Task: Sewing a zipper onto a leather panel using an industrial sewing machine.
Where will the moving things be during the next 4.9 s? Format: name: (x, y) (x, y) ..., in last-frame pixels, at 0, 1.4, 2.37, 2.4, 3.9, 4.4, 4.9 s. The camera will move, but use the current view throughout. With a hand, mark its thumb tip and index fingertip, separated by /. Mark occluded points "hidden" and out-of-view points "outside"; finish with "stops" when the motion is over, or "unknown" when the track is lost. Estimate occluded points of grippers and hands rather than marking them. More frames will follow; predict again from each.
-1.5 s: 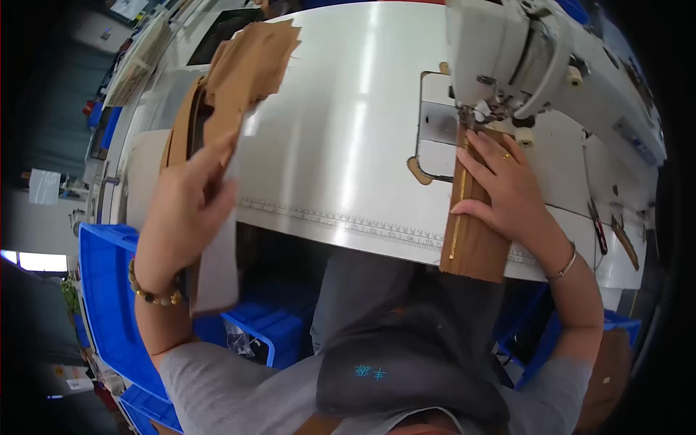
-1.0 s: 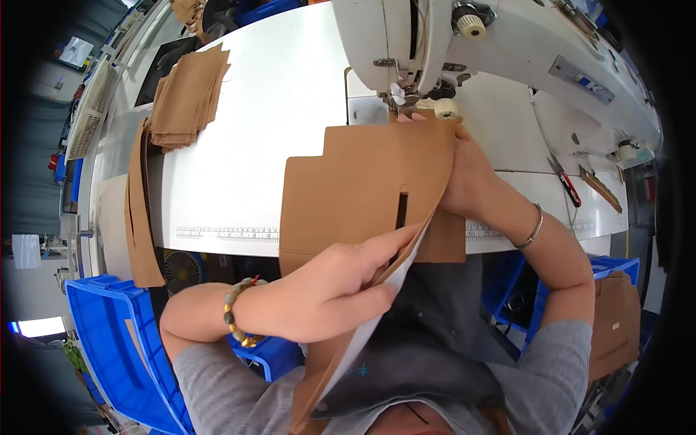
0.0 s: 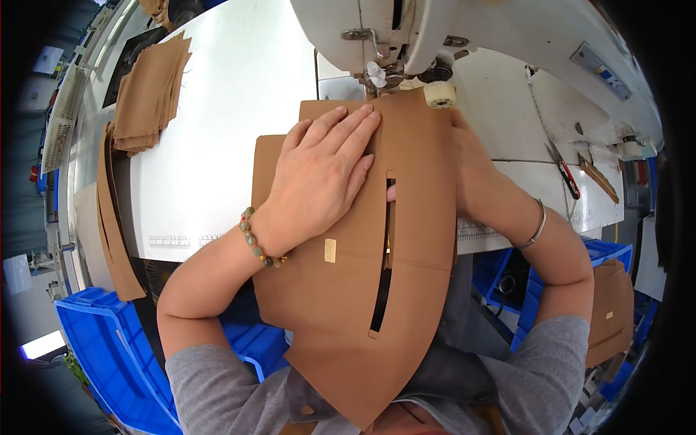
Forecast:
brown leather panel with slot: (357, 248) (353, 191) (358, 188) stops
gold zipper with brown lining: (389, 223) (388, 175) (394, 176) stops
left hand: (362, 158)/(375, 113) (360, 150)/(364, 111) (365, 146)/(378, 110) (365, 145)/(378, 110) (373, 146)/(381, 114) (382, 158)/(380, 114) (384, 155)/(382, 111)
right hand: (391, 190)/(387, 134) (404, 179)/(384, 131) (412, 173)/(391, 132) (412, 173)/(391, 132) (435, 140)/(428, 115) (400, 163)/(398, 123) (404, 161)/(400, 121)

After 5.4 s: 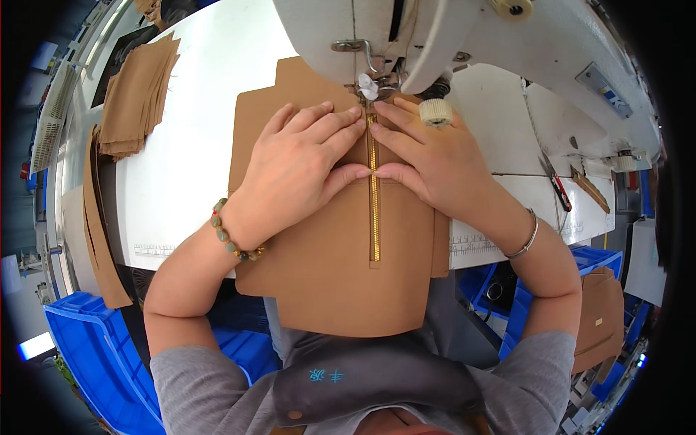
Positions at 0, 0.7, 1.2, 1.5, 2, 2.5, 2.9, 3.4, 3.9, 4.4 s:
gold zipper with brown lining: (374, 187) (374, 185) (375, 184) (375, 187) (376, 188) (375, 189) (374, 189) (373, 186) (374, 177) (377, 172)
left hand: (359, 168)/(357, 120) (361, 166)/(358, 117) (362, 166)/(358, 119) (363, 172)/(360, 122) (357, 174)/(372, 139) (358, 175)/(375, 140) (358, 175)/(379, 138) (364, 192)/(359, 131) (367, 183)/(362, 121) (367, 176)/(363, 118)
right hand: (379, 175)/(376, 131) (379, 174)/(377, 129) (454, 73)/(442, 65) (449, 78)/(439, 68) (383, 147)/(386, 136) (385, 142)/(386, 132) (386, 138)/(387, 127) (378, 168)/(379, 133) (379, 162)/(380, 126) (379, 152)/(381, 119)

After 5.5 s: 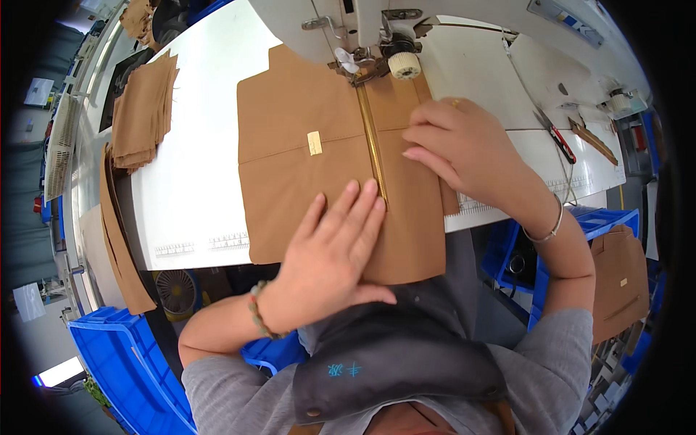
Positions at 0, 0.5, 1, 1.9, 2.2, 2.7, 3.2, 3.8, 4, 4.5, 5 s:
brown leather panel with slot: (339, 152) (338, 150) (341, 153) (343, 154) (342, 153) (343, 155) (342, 154) (341, 154) (340, 149) (338, 123) (336, 118)
gold zipper with brown lining: (371, 136) (370, 129) (372, 137) (373, 141) (373, 141) (373, 143) (373, 142) (374, 140) (373, 133) (368, 110) (365, 103)
left hand: (387, 281)/(382, 204) (331, 197)/(341, 196) (357, 263)/(375, 209) (359, 252)/(381, 212) (361, 252)/(381, 212) (404, 285)/(379, 217) (367, 234)/(376, 205) (375, 220)/(364, 144) (376, 213)/(362, 136) (369, 168)/(352, 100) (369, 164)/(353, 98)
right hand: (411, 154)/(417, 143) (408, 226)/(404, 209) (403, 249)/(396, 224) (401, 252)/(394, 230) (399, 256)/(393, 236) (458, 211)/(459, 197) (400, 238)/(396, 213) (400, 207)/(393, 145) (399, 206)/(385, 135) (389, 167)/(379, 102) (387, 162)/(376, 102)

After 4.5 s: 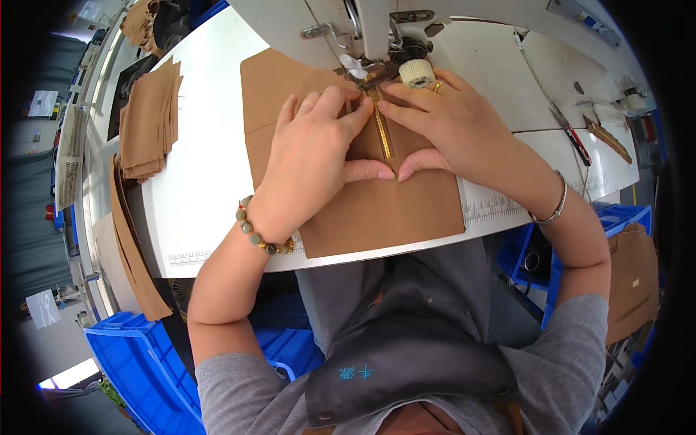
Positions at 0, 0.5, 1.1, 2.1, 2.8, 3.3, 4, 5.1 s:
brown leather panel with slot: (348, 128) (346, 123) (345, 113) (328, 82) (315, 77) (318, 79) (321, 76) (319, 68)
gold zipper with brown lining: (378, 113) (376, 106) (374, 101) (370, 92) (367, 91) hidden hidden hidden
left hand: (382, 174)/(362, 103) (382, 169)/(362, 101) (384, 193)/(375, 149) (381, 153)/(367, 109) (381, 144)/(367, 98) (383, 156)/(367, 108) (378, 143)/(364, 99) (384, 141)/(366, 95)
right hand: (403, 172)/(389, 105) (400, 166)/(387, 105) (406, 182)/(399, 149) (396, 145)/(384, 105) (400, 136)/(382, 100) (396, 147)/(382, 107) (393, 137)/(380, 101) unknown

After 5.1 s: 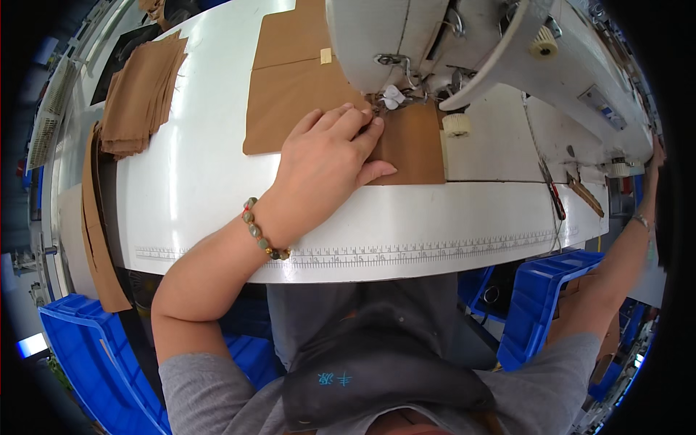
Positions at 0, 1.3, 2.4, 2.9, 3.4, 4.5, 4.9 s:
brown leather panel with slot: (337, 82) (340, 80) (440, 131) (448, 127) (449, 126) (456, 123) (428, 120)
gold zipper with brown lining: hidden hidden (445, 118) (456, 118) (455, 120) (434, 137) (438, 137)
left hand: (384, 168)/(376, 120) (384, 166)/(377, 125) (322, 170)/(345, 155) (391, 154)/(412, 132) (387, 138)/(403, 116) (345, 150)/(382, 130) (351, 163)/(383, 141)
right hand: (650, 160)/(646, 153) (636, 162)/(634, 153) (643, 160)/(632, 154) (648, 157)/(638, 153) (655, 183)/(652, 163) (448, 173)/(453, 150) (411, 164)/(406, 145)

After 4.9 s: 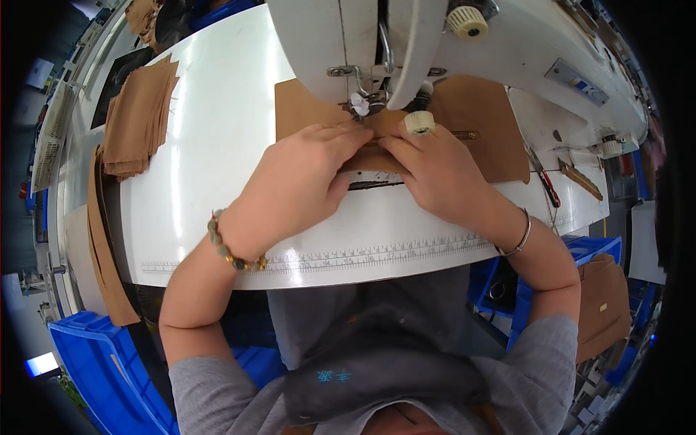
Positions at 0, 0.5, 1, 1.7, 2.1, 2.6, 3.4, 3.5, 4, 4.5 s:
brown leather panel with slot: (408, 122) (394, 117) (397, 114) (388, 130) (389, 134) (400, 118) (402, 116) (403, 115) (394, 117) (389, 114)
gold zipper with brown lining: (419, 137) (391, 137) (390, 141) (404, 150) (410, 151) (414, 129) (413, 126) (415, 124) (410, 126) (408, 125)
left hand: (335, 170)/(365, 147) (319, 144)/(321, 121) (340, 111)/(342, 93) (323, 97)/(323, 76) (339, 189)/(346, 151) (356, 172)/(358, 132) (359, 165)/(357, 131) (360, 163)/(357, 131) (363, 158)/(360, 131) (366, 157)/(361, 133)
right hand: (397, 167)/(390, 148) (404, 150)/(391, 138) (401, 154)/(393, 143) (379, 208)/(382, 155) (379, 220)/(372, 153) (389, 203)/(385, 130) (394, 198)/(389, 124) (397, 196)/(391, 124) unknown

